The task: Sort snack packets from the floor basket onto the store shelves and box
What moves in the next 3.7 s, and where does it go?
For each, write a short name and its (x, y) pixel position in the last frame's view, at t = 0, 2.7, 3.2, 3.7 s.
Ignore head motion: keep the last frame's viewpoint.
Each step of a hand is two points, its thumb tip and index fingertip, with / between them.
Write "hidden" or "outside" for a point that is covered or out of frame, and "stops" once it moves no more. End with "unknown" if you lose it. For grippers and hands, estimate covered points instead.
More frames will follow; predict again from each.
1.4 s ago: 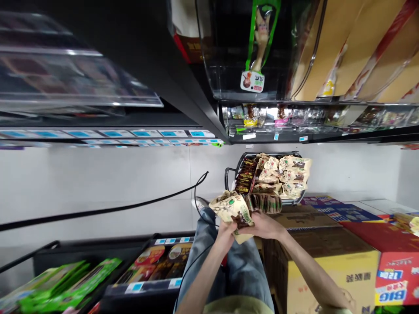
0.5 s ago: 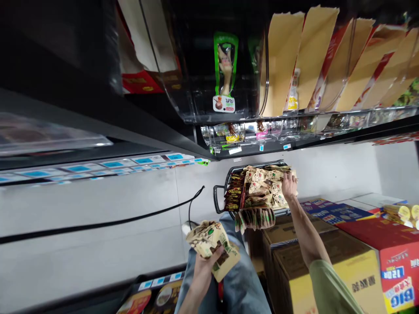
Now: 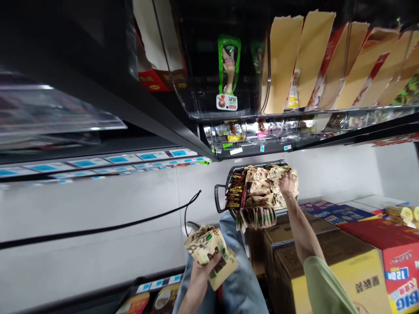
stack of beige snack packets with green labels: (211, 253) hidden hidden outside

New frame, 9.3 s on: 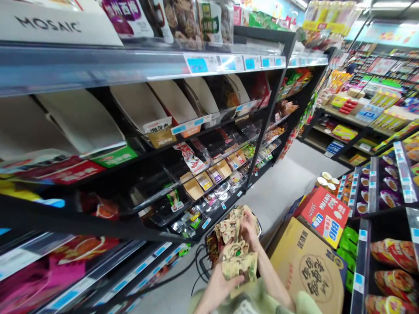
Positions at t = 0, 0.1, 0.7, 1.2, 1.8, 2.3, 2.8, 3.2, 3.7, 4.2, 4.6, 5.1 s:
stack of beige snack packets with green labels: (238, 266) (237, 263) (223, 251) (200, 283) (185, 279) (199, 260) (217, 251) (231, 236) (240, 215) (251, 193) (267, 188) (284, 190)
single beige snack packet with green label: (247, 223) (246, 225) (241, 236) hidden hidden hidden hidden hidden hidden hidden hidden hidden
left hand: (245, 277)/(240, 255) (244, 274)/(240, 256) (229, 252)/(222, 245) (203, 297)/(201, 288) (181, 293)/(187, 284) (197, 269)/(200, 262) (217, 259)/(216, 251) (230, 241)/(229, 237) (240, 218)/(238, 216) (251, 192)/(251, 192) (264, 190)/(262, 190) (284, 191)/(278, 191)
right hand: (240, 219)/(241, 211) (235, 224)/(237, 215) (237, 235)/(235, 225) (206, 290)/(213, 258) (188, 286)/(206, 259) (202, 266)/(220, 244) (222, 255)/(232, 235) (235, 241)/(245, 225) (243, 218)/(253, 210) (253, 195)/(262, 193) (270, 185)/(277, 183) (290, 187)/(295, 185)

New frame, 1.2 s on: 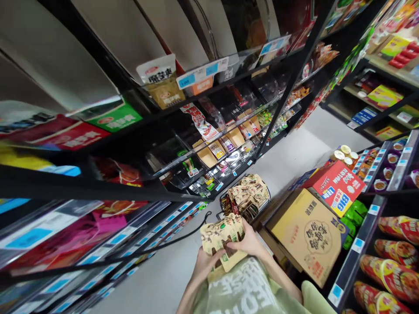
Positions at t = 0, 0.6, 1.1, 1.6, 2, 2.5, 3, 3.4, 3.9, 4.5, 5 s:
stack of beige snack packets with green labels: (223, 238) (209, 234) (220, 222) (236, 216) (248, 205) (257, 186) (268, 165) (286, 161) (305, 165) (307, 155) (304, 142)
left hand: (226, 248)/(223, 241) (208, 244)/(211, 236) (219, 229)/(221, 222) (236, 222)/(234, 215) (248, 209)/(246, 204) (257, 189)/(254, 187) (269, 165)/(268, 165) (284, 164)/(280, 163) (305, 166)/(298, 165) (305, 156)/(298, 157) (305, 145)/(301, 145)
right hand: (228, 244)/(232, 220) (213, 240)/(226, 220) (224, 226)/(237, 210) (241, 219)/(249, 204) (252, 209)/(261, 195) (260, 189)/(269, 182) (271, 168)/(280, 166) (291, 159)/(298, 157) (313, 162)/(317, 160) (317, 150)/(321, 150) (308, 138)/(312, 138)

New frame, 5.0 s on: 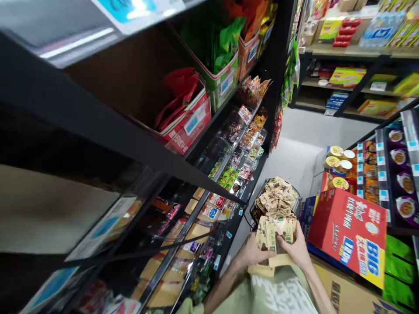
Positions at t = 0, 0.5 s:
right hand: (278, 235)/(285, 220) (274, 241)/(273, 222)

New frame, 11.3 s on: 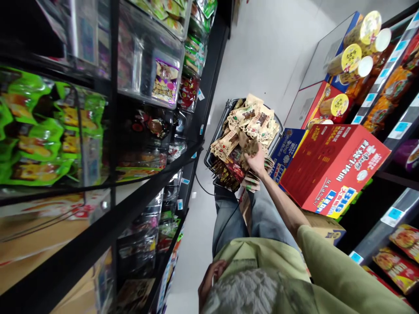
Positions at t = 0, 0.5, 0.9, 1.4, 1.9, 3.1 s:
bunch of beige snack packets with red labels: (249, 144) (259, 176) (276, 173) (267, 173) (236, 184) (224, 183)
left hand: (224, 267)/(229, 262) (237, 196)/(240, 176) (232, 188)/(241, 175) (219, 177)/(232, 170) (242, 197)/(237, 174) (226, 199)/(214, 174)
right hand: (245, 154)/(250, 143) (253, 188)/(254, 185) (278, 161)/(260, 160) (270, 160)/(254, 159) (237, 178)/(231, 185) (238, 184)/(239, 189)

